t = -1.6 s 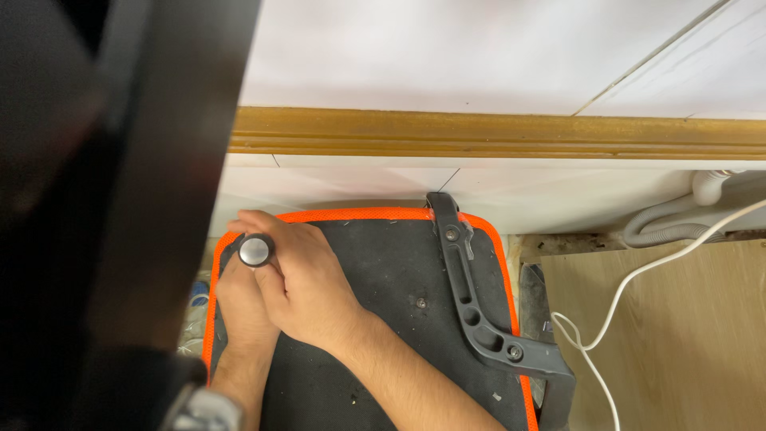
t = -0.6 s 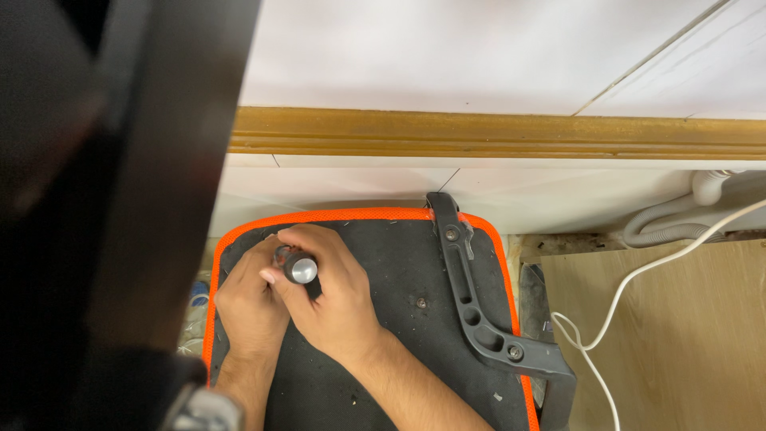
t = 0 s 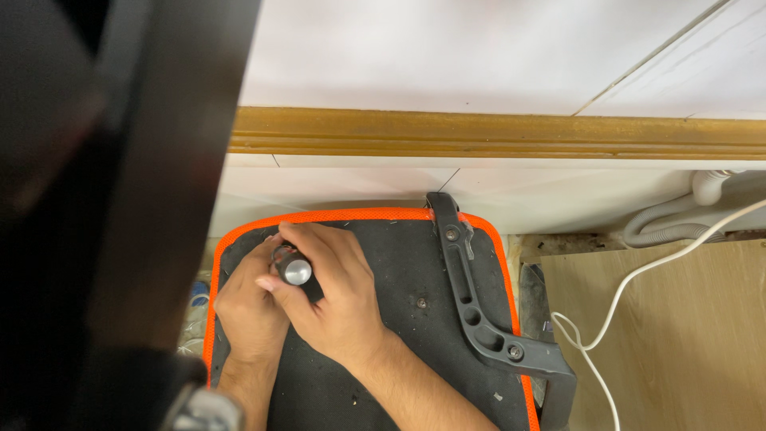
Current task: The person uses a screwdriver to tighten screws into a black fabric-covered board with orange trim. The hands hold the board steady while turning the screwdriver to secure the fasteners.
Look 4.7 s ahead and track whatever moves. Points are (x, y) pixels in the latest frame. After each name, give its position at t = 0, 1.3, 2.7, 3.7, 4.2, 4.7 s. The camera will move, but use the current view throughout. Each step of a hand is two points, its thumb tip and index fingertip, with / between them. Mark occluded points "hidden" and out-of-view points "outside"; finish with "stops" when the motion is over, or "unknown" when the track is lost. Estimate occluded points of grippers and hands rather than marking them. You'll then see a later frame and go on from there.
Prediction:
red and black screwdriver: (291, 265) (283, 284) (303, 276) (359, 272) stops
right hand: (268, 278)/(289, 230) (271, 301)/(296, 260) (291, 287)/(315, 258) (399, 260)/(412, 242) (395, 261)/(409, 239) (393, 263)/(403, 240)

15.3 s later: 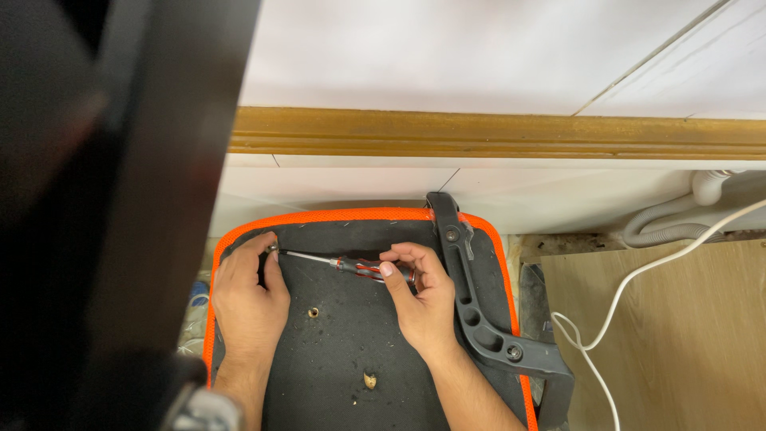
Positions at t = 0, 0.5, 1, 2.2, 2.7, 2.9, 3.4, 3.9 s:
left hand: (273, 254)/(270, 238) (274, 253)/(265, 253) (271, 252)/(269, 239) (276, 251)/(265, 231) (276, 249)/(271, 242) (274, 248)/(271, 240) (274, 248)/(269, 245) (274, 249)/(269, 238)

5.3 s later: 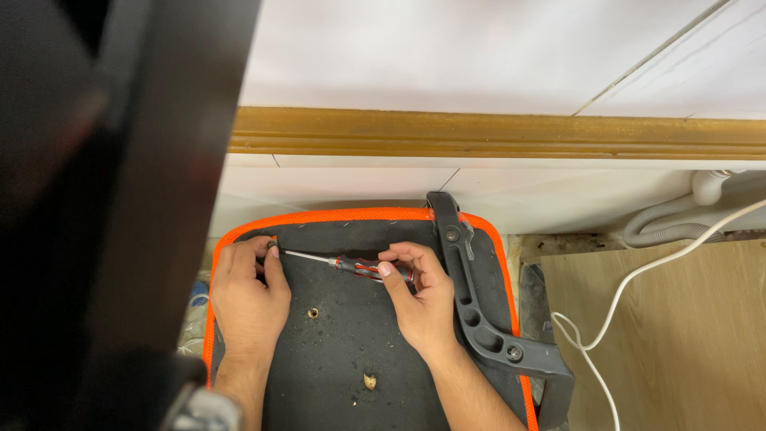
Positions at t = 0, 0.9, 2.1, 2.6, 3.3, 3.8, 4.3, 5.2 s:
left hand: (273, 250)/(269, 244) (277, 250)/(271, 241) (275, 245)/(268, 244) (278, 243)/(265, 249) (275, 244)/(268, 241) (269, 246)/(267, 241) (274, 248)/(268, 239) (268, 250)/(250, 250)

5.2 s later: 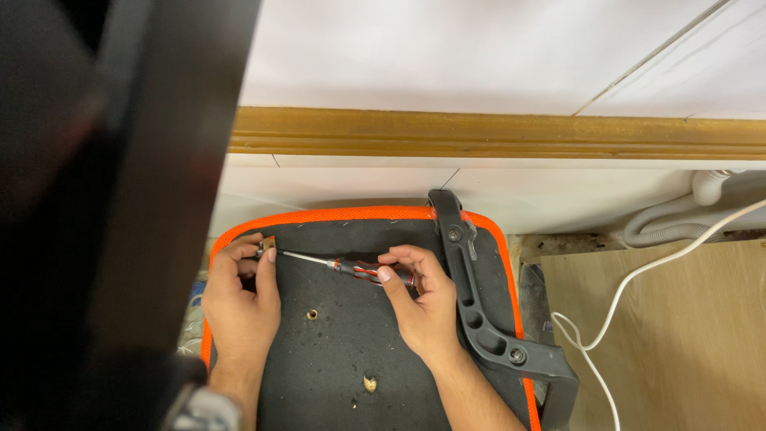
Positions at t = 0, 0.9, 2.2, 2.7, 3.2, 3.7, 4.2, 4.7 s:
red and black screwdriver: (351, 268) (495, 316) (470, 336) (571, 349) (569, 355) (569, 355) (536, 380) (488, 343)
small dark metal screw: (260, 250) (284, 313) (327, 328) (322, 333) (376, 345) hidden hidden hidden
left hand: (269, 252)/(251, 252) (295, 315)/(280, 303) (334, 328)/(323, 316) (333, 329)/(320, 320) (385, 345)/(375, 327) (418, 320)/(415, 313) (412, 319)/(412, 312) (411, 322)/(412, 314)
right hand: (382, 273)/(388, 254) (561, 310)/(542, 275) (514, 352)/(467, 318) (698, 365)/(607, 365) (659, 372)/(560, 355) (682, 369)/(576, 366) (649, 426)/(540, 389) (564, 363)/(481, 341)

